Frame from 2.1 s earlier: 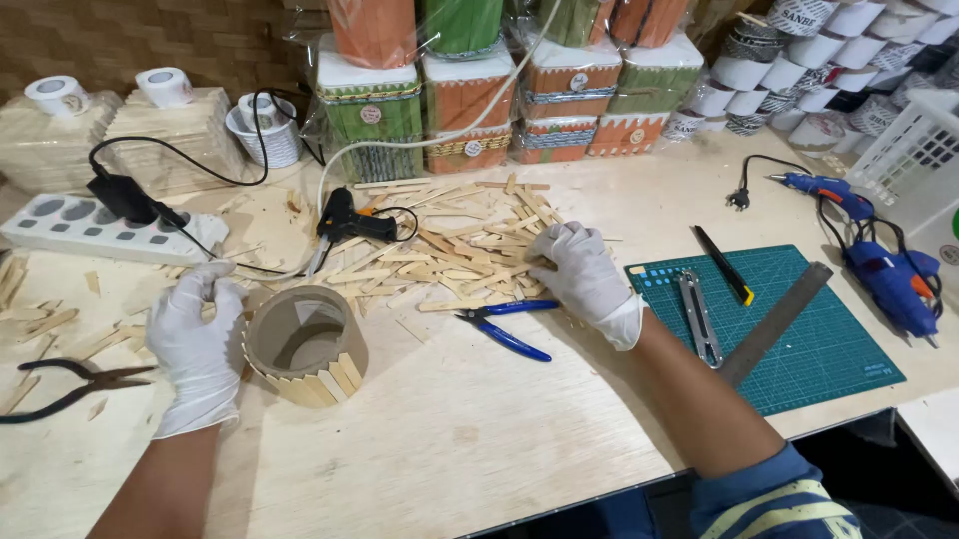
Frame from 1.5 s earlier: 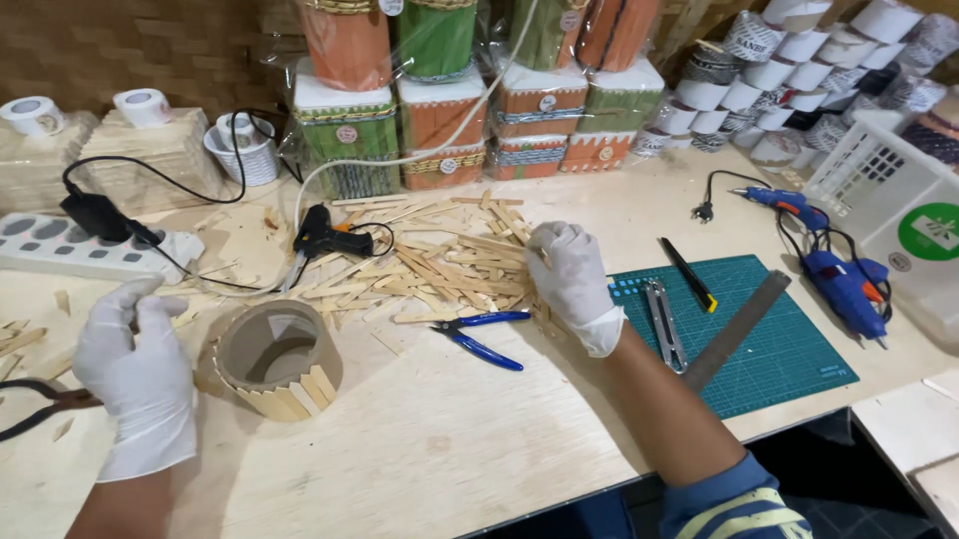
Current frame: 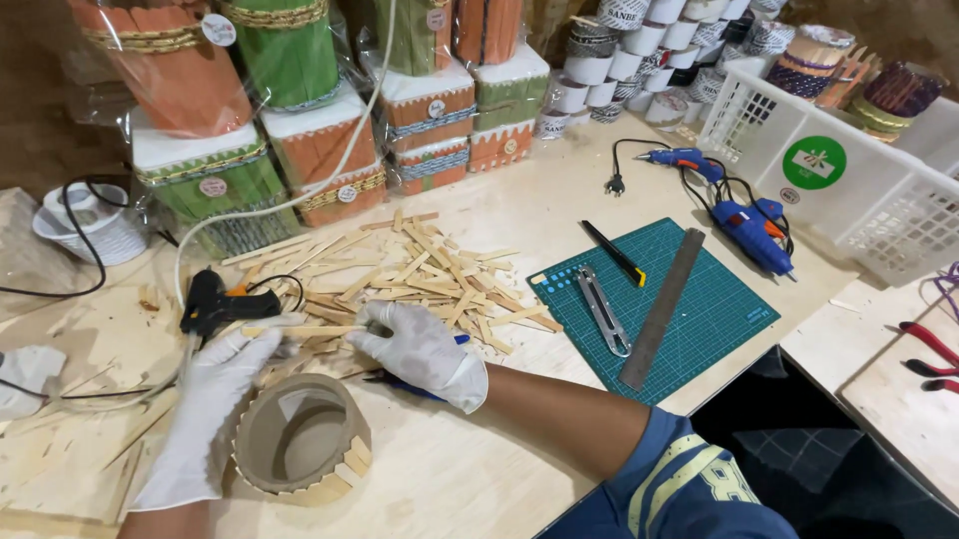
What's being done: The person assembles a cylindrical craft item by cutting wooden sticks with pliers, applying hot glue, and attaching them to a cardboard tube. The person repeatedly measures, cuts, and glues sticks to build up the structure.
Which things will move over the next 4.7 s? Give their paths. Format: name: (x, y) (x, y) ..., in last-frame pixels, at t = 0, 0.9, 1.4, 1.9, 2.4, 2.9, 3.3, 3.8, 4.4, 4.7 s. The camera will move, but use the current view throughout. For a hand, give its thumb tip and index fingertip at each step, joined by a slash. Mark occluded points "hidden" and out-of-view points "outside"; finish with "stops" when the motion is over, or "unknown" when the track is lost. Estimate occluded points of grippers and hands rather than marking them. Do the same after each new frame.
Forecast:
flat wooden craft stick: (312, 329) (326, 313) (330, 314) (319, 309) (325, 302) hidden hidden hidden hidden hidden
left hand: (284, 333)/(283, 324) (291, 315)/(284, 306) (286, 316)/(278, 303) (279, 317)/(276, 304) (273, 309)/(265, 295) (214, 314)/(226, 307) (229, 317)/(245, 318) (237, 316)/(253, 320) (286, 326)/(266, 294) (280, 323)/(275, 299)
right hand: (350, 340)/(354, 337) (377, 312)/(378, 317) (378, 317)/(375, 310) (367, 321)/(363, 296) (367, 304)/(369, 284) (409, 293)/(421, 290) (374, 319)/(379, 311) (367, 342)/(375, 330) (372, 310)/(370, 306) (376, 308)/(374, 300)

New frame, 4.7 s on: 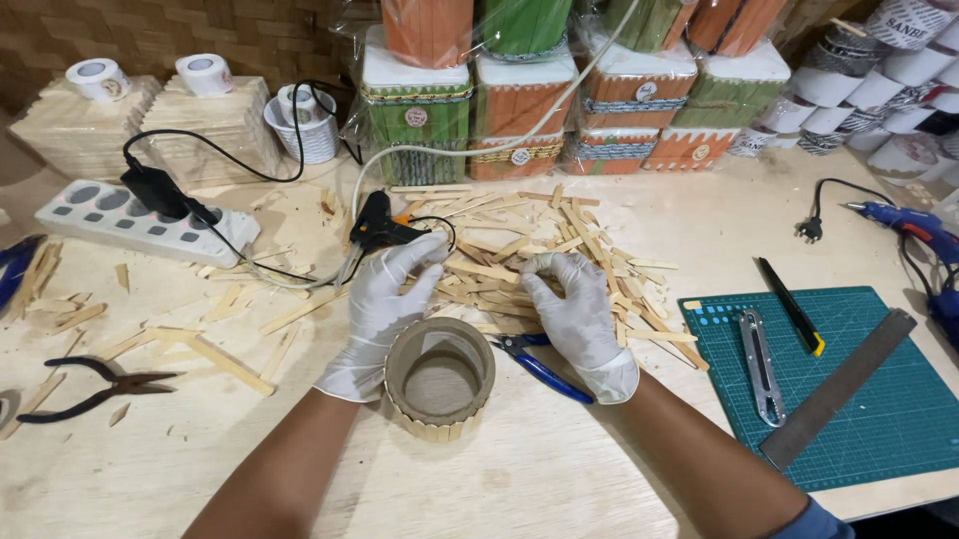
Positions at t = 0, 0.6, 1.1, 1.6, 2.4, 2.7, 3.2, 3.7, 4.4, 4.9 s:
cardboard tube partly covered with wooden sticks: (439, 377) (439, 377) (439, 377) (439, 377) (439, 377) (439, 377) (439, 377) (439, 377) (441, 369) (449, 361)
flat wooden craft stick: (484, 271) (490, 277) (488, 269) (428, 239) (425, 235) (427, 236) hidden hidden hidden hidden
left hand: (439, 266)/(443, 242) (444, 271)/(442, 265) (438, 276)/(437, 271) (396, 251)/(398, 244) (396, 250)/(393, 243) (396, 251)/(392, 243) (444, 290)/(436, 286) (391, 217)/(403, 230) (493, 427)/(463, 393) (487, 410)/(466, 391)
right hand: (524, 281)/(524, 272) (510, 291)/(517, 279) (521, 283)/(517, 275) (594, 248)/(594, 239) (579, 263)/(588, 254) (566, 281)/(573, 275) (574, 274)/(584, 272) (566, 274)/(579, 269) (602, 315)/(587, 296) (577, 391)/(576, 372)

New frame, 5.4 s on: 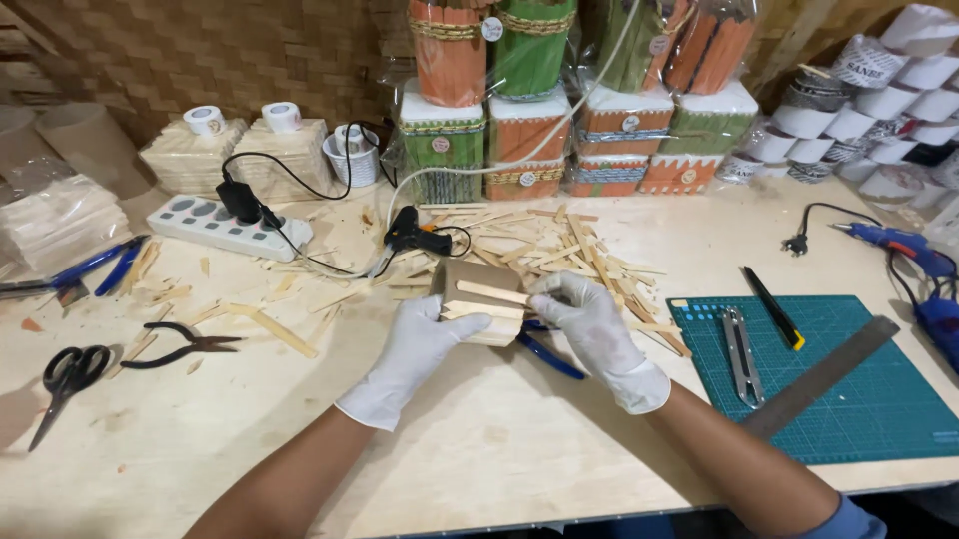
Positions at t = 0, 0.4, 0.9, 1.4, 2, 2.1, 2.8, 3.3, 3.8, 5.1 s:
cardboard tube partly covered with wooden sticks: (479, 301) (470, 308) (476, 316) (476, 316) (475, 316) (476, 318) (472, 317) (418, 283) (424, 289) (378, 263)
pale wooden craft stick: (493, 292) (490, 317) (491, 330) (481, 325) (482, 328) (481, 327) (485, 324) (431, 279) (441, 288) (391, 250)
left hand: (501, 322)/(486, 316) (483, 337)/(482, 320) (485, 348)/(485, 332) (482, 343)/(482, 332) (473, 327)/(483, 332) (475, 330)/(482, 329) (466, 319)/(472, 313) (414, 282)/(408, 271) (422, 287)/(413, 276) (371, 259)/(368, 263)
right hand: (524, 301)/(526, 290) (528, 333)/(532, 327) (528, 336)/(535, 315) (525, 334)/(521, 330) (524, 335)/(518, 326) (522, 337)/(518, 326) (545, 312)/(528, 327) (536, 367)/(552, 317) (531, 365)/(554, 319) (530, 361)/(556, 321)

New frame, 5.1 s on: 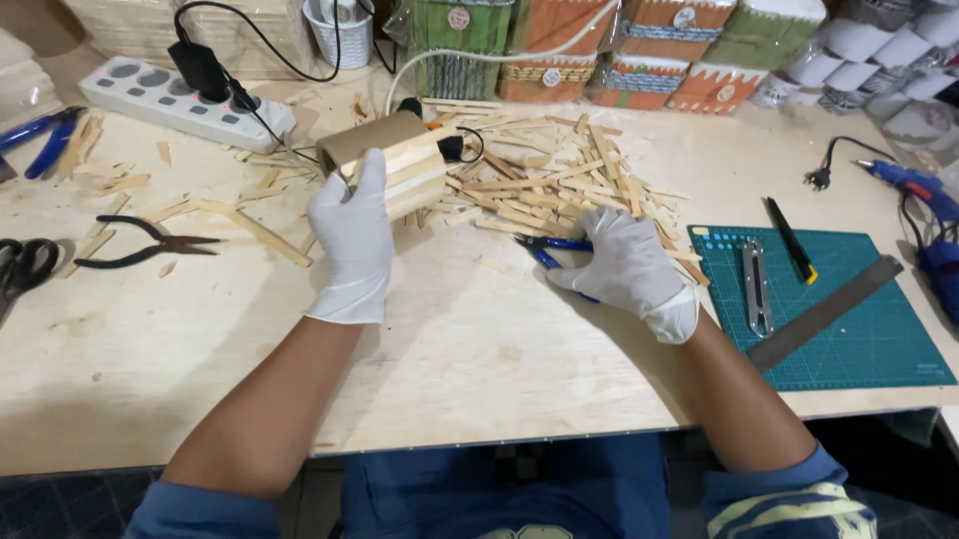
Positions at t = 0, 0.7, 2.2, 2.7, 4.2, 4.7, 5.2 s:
cardboard tube partly covered with wooden sticks: (384, 165) (354, 159) (354, 165) (361, 154) (440, 211) (442, 214) (448, 219)
pale wooden craft stick: (400, 150) (369, 143) (372, 148) (378, 139) (469, 213) (472, 218) (477, 222)
left hand: (376, 159)/(372, 164) (348, 149)/(334, 148) (348, 161)/(344, 167) (347, 150)/(343, 150) (441, 217)/(444, 225) (444, 223)/(445, 216) (450, 227)/(449, 222)
right hand: (548, 285)/(578, 244) (553, 281)/(576, 242) (560, 289)/(580, 245) (568, 298)/(583, 245) (537, 269)/(527, 265) (539, 267)/(532, 280) (537, 268)/(529, 279)

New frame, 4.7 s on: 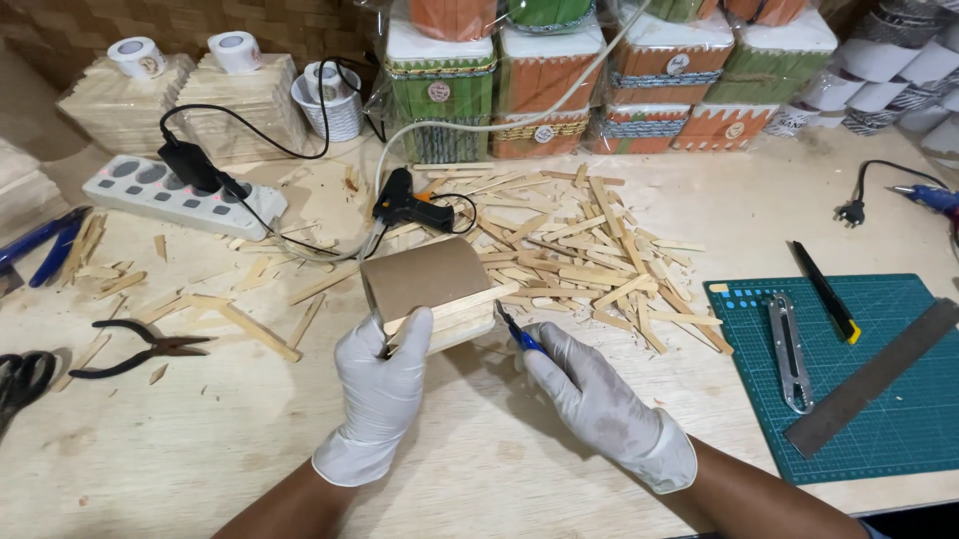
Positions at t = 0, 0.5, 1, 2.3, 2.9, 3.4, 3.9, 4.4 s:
cardboard tube partly covered with wooden sticks: (429, 293) (434, 299) (434, 297) (395, 274) (415, 318) (402, 316) stops
small blue-handled cutting pliers: (524, 340) (525, 339) (526, 339) (566, 303) (577, 305) (610, 334) (591, 353) (596, 358)
pale wooden craft stick: (454, 305) (458, 311) (461, 313) (507, 262) (512, 267) (550, 327) (543, 343) (537, 347)
left hand: (423, 314)/(425, 304) (429, 319)/(429, 312) (433, 322)/(434, 315) (435, 297)/(410, 310) (467, 359)/(442, 311) (543, 358)/(538, 299) (519, 345)/(551, 379) (526, 338)/(530, 371)
right hand: (527, 358)/(523, 367) (525, 359)/(520, 366) (527, 357)/(528, 371) (566, 317)/(554, 317) (569, 320)/(563, 308) (605, 346)/(592, 314) (580, 379)/(586, 327) (582, 368)/(597, 358)

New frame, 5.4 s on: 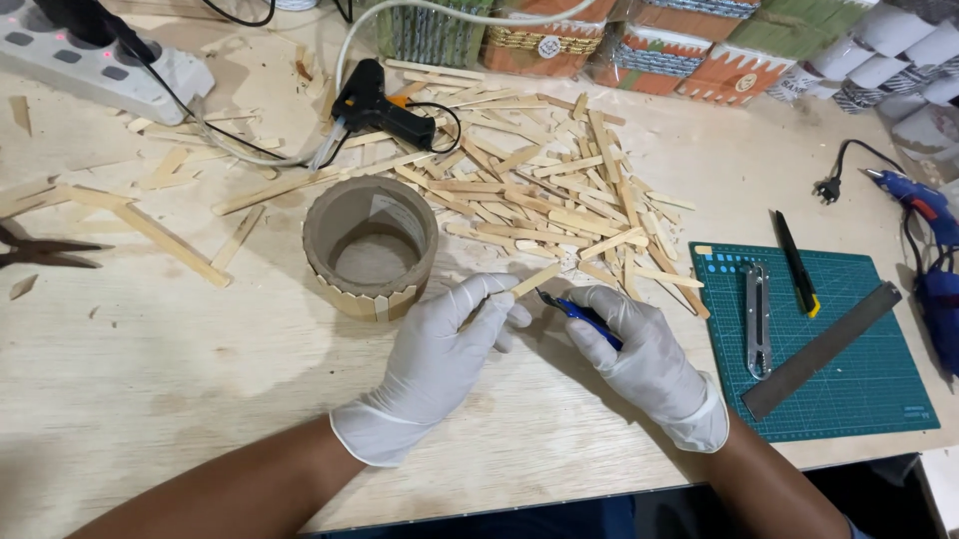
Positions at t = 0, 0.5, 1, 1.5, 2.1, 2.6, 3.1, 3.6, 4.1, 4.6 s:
small blue-handled cutting pliers: (578, 314) (577, 314) (578, 322) (579, 325) (583, 321) (596, 313) (593, 275) (586, 268) (606, 281) (596, 234)
pale wooden craft stick: (518, 290) (523, 291) (527, 301) (531, 304) (531, 299) (512, 277) (532, 301) (531, 305) (506, 295) (500, 286)
left hand: (507, 297)/(522, 281) (506, 305)/(519, 284) (516, 303)/(526, 303) (517, 305)/(524, 315) (504, 302)/(521, 313) (487, 288)/(506, 289) (524, 305)/(521, 291) (518, 301)/(525, 298) (499, 302)/(503, 304) (488, 290)/(494, 293)
right hand: (565, 322)/(562, 297) (562, 320)/(558, 300) (557, 333)/(562, 309) (559, 332)/(567, 315) (562, 336)/(582, 294) (586, 322)/(598, 312) (550, 305)/(561, 284) (544, 290)/(551, 275) (561, 256)/(582, 239) (569, 237)/(566, 205)

